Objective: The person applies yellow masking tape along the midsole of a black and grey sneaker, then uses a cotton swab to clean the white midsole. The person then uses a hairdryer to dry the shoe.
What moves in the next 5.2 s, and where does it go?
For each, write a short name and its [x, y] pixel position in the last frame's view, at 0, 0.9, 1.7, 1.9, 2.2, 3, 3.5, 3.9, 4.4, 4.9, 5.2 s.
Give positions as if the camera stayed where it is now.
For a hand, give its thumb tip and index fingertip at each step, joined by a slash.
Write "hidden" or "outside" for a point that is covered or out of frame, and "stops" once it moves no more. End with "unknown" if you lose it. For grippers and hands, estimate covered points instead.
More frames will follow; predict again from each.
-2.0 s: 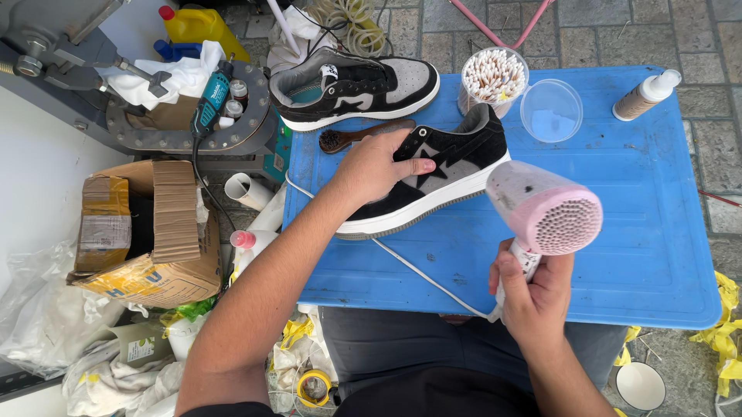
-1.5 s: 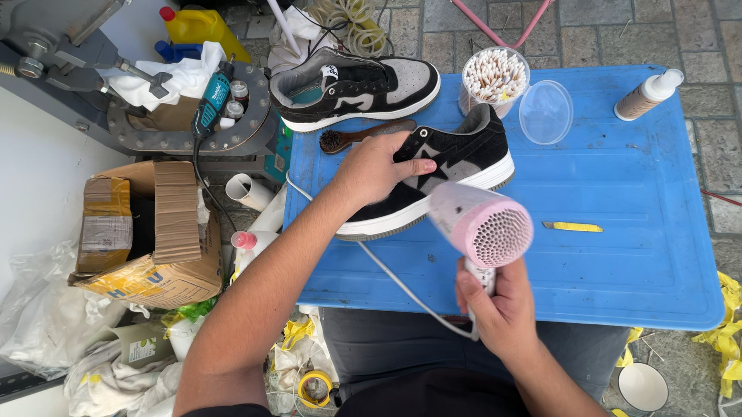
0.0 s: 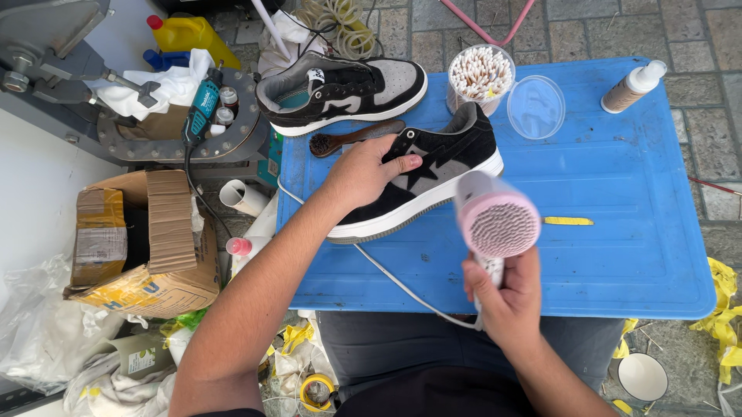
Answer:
black and grey sneaker: [417, 176] [421, 179] [420, 189] [420, 187] [419, 189] [421, 191] [419, 186] [422, 186] [424, 205] stops
pink and white hair dryer: [495, 226] [542, 276] [422, 272] [416, 274] [471, 265] [413, 268] [413, 279] [431, 266] [575, 305] [483, 309] [536, 305]
left hand: [422, 162]/[414, 157] [420, 164]/[420, 162] [431, 174]/[413, 176] [431, 173]/[416, 176] [430, 173]/[415, 175] [431, 179]/[413, 178] [428, 166]/[409, 174] [427, 168]/[412, 175] [420, 205]/[421, 194] [421, 214]/[419, 196] [421, 220]/[420, 203]
right hand: [472, 267]/[489, 239] [485, 299]/[492, 279] [402, 318]/[406, 294] [400, 318]/[410, 291] [432, 302]/[461, 279] [400, 310]/[419, 289] [402, 323]/[418, 301] [416, 312]/[429, 283] [528, 324]/[536, 303] [459, 345]/[452, 325] [495, 329]/[491, 308]

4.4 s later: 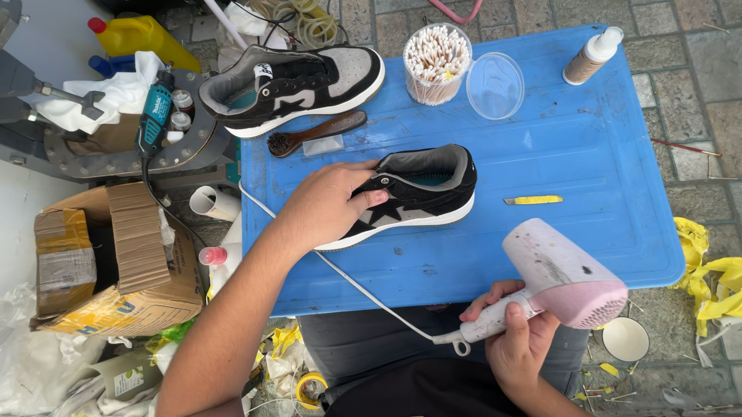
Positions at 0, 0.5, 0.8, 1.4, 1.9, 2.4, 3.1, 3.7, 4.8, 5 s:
black and grey sneaker: [392, 197] [392, 196] [391, 199] [399, 197] [410, 189] [409, 190] [408, 191] [385, 195] [392, 202] [393, 202]
pink and white hair dryer: [554, 280] [465, 295] [516, 285] [473, 293] [523, 281] [460, 296] [468, 286] [459, 282] [509, 282] [518, 299]
left hand: [387, 198]/[388, 185] [390, 206]/[386, 188] [391, 213]/[389, 195] [431, 230]/[419, 172] [442, 204]/[433, 149] [441, 198]/[435, 156] [441, 200]/[436, 156] [382, 220]/[376, 163] [422, 216]/[357, 163] [423, 213]/[367, 145]
right hand: [509, 305]/[516, 283] [444, 333]/[436, 314] [477, 313]/[473, 292] [443, 333]/[437, 306] [476, 313]/[474, 287] [431, 340]/[425, 310] [435, 325]/[430, 298] [425, 323]/[421, 297] [480, 315]/[469, 298] [483, 330]/[472, 309]

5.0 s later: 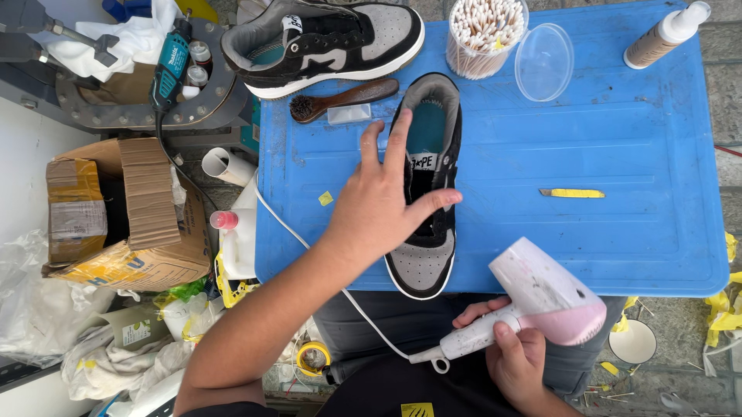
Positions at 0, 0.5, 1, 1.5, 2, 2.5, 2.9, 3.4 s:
black and grey sneaker: [423, 188] [420, 201] [418, 190] [414, 162] [411, 150] [418, 171] stops
pink and white hair dryer: [540, 299] [580, 363] [565, 366] [524, 274] [486, 268] [548, 299] [464, 288] [298, 259]
left hand: [456, 202]/[401, 122] [384, 183]/[397, 169] [385, 190]/[378, 162] [387, 149]/[371, 130] [391, 142]/[376, 128] [412, 217]/[400, 189] [388, 329]/[360, 300] [292, 294]/[261, 276]
right hand: [499, 327]/[489, 304] [525, 374]/[521, 338] [500, 369]/[492, 350] [486, 311]/[477, 280] [471, 303]/[448, 287] [510, 322]/[485, 294] [418, 316]/[408, 279] [287, 298]/[276, 282]

